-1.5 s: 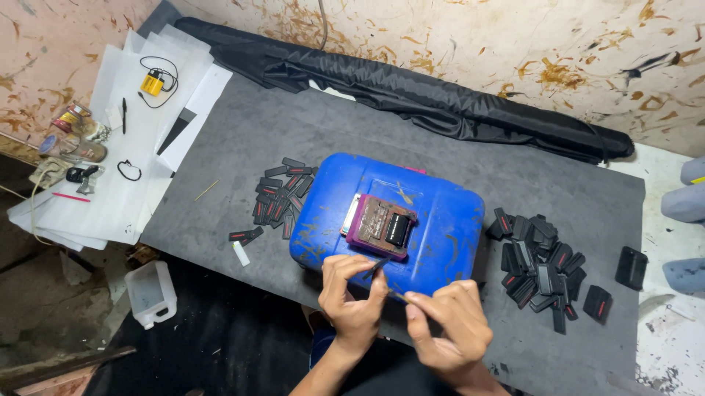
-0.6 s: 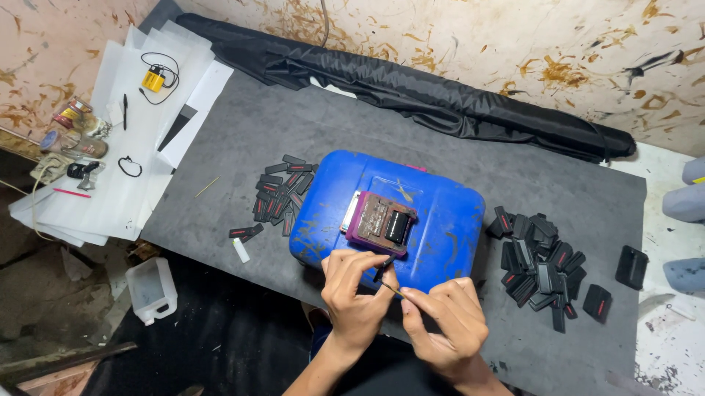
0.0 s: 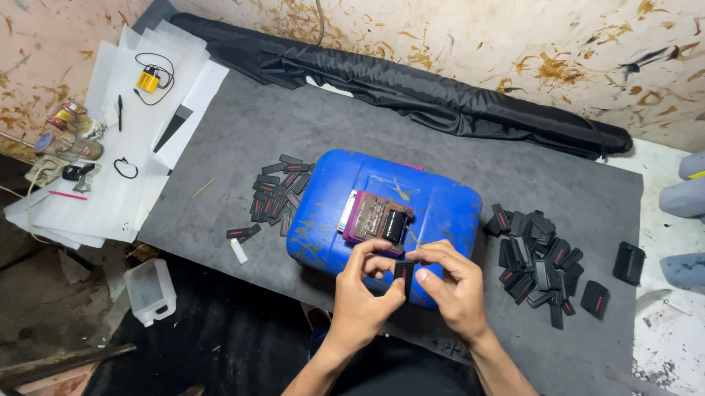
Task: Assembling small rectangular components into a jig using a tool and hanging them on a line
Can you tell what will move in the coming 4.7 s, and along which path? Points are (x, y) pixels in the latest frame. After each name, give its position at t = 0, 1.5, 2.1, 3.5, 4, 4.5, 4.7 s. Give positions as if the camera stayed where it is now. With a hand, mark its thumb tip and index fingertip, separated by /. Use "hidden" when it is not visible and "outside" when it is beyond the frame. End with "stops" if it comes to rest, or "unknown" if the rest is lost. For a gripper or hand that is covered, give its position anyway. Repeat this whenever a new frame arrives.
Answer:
black rectangular tag with red lettering: (403, 278) (385, 252) (386, 258) (386, 258) (372, 251) stops
thin applicator stick: (415, 240) (415, 268) (406, 261) (414, 255) (416, 224) (409, 237) (410, 248)
left hand: (402, 280)/(391, 248) (382, 255)/(365, 245) (384, 258)/(364, 257) (383, 260)/(365, 262) (366, 258)/(349, 257) (363, 254)/(347, 253) (368, 252)/(354, 253)
right hand: (418, 271)/(410, 260) (423, 283)/(419, 278) (419, 273)/(418, 269) (425, 269)/(422, 266) (430, 232)/(427, 232) (421, 244)/(416, 244) (416, 258)/(415, 254)

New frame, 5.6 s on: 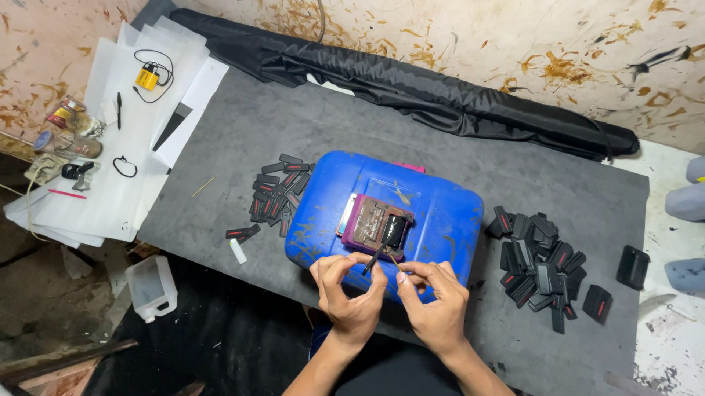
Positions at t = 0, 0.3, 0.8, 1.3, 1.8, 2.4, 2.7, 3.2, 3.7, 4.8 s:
black rectangular tag with red lettering: (372, 260) (373, 261) (374, 261) (376, 259) (372, 262) (372, 262) (373, 262) (374, 263) (375, 263) (399, 282)
thin applicator stick: (395, 263) (390, 267) (400, 255) (405, 250) (392, 265) (380, 282) (379, 286) (387, 273) (419, 241) (426, 265)
left hand: (369, 260)/(355, 265) (369, 261)/(354, 266) (369, 264)/(354, 269) (369, 263)/(354, 269) (368, 263)/(354, 268) (368, 263)/(353, 269) (369, 264)/(353, 271) (369, 266)/(355, 272) (373, 265)/(356, 269) (394, 276)/(374, 247)
right hand: (400, 273)/(400, 269) (400, 277)/(398, 274) (411, 264)/(409, 262) (417, 258)/(415, 257) (407, 270)/(405, 270) (393, 287)/(392, 285) (392, 290)/(392, 288) (401, 281)/(398, 279) (432, 254)/(431, 251) (438, 271)/(435, 267)

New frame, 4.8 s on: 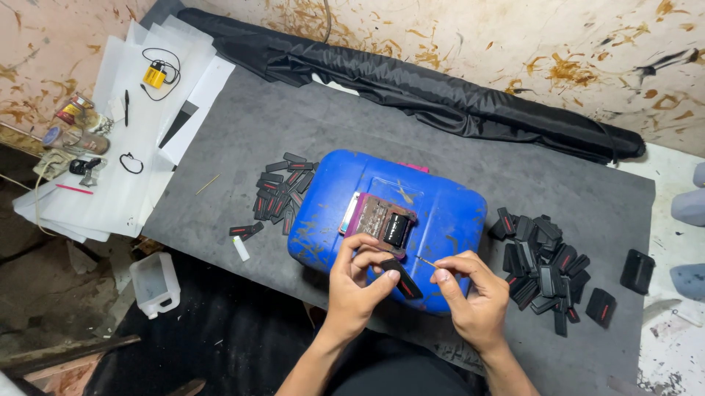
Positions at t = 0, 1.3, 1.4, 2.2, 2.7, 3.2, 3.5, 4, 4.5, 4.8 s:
black rectangular tag with red lettering: (401, 279) (389, 279) (386, 273) (360, 260) (359, 261) (358, 261) (357, 260) (352, 281) (258, 317) (165, 354)
thin applicator stick: (428, 263) (414, 306) (423, 301) (416, 228) (416, 227) (415, 229) (416, 235) stops
left hand: (396, 274)/(376, 245) (382, 266)/(377, 238) (378, 262)/(370, 236) (351, 260)/(328, 247) (351, 261)/(327, 247) (351, 261)/(328, 247) (348, 259)/(326, 246) (347, 275)/(325, 257) (260, 317)/(240, 300) (170, 362)/(146, 342)
right hand: (440, 269)/(438, 266) (426, 302)/(424, 297) (435, 299)/(431, 294) (423, 238)/(422, 240) (421, 236)/(420, 243) (418, 235)/(418, 242) (422, 243)/(426, 236) (355, 294)/(357, 279) (267, 328)/(272, 327) (173, 368)/(180, 370)

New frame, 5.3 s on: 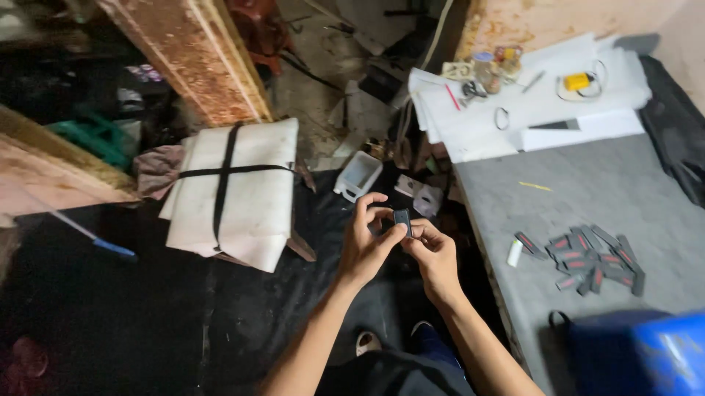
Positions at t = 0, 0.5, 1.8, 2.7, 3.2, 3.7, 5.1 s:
black rectangular tag with red lettering: (403, 223) (222, 141) hidden hidden hidden hidden hidden
left hand: (401, 228)/(387, 201) (151, 169)/(138, 162) unknown
right hand: (400, 238)/(401, 243) (235, 154)/(237, 158) outside unknown

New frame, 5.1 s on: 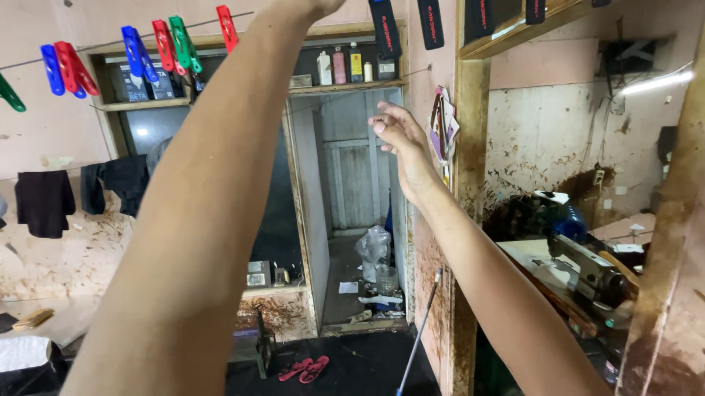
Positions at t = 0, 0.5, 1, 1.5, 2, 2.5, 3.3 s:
right hand: (374, 126)/(379, 104) (432, 249)/(430, 266) outside unknown

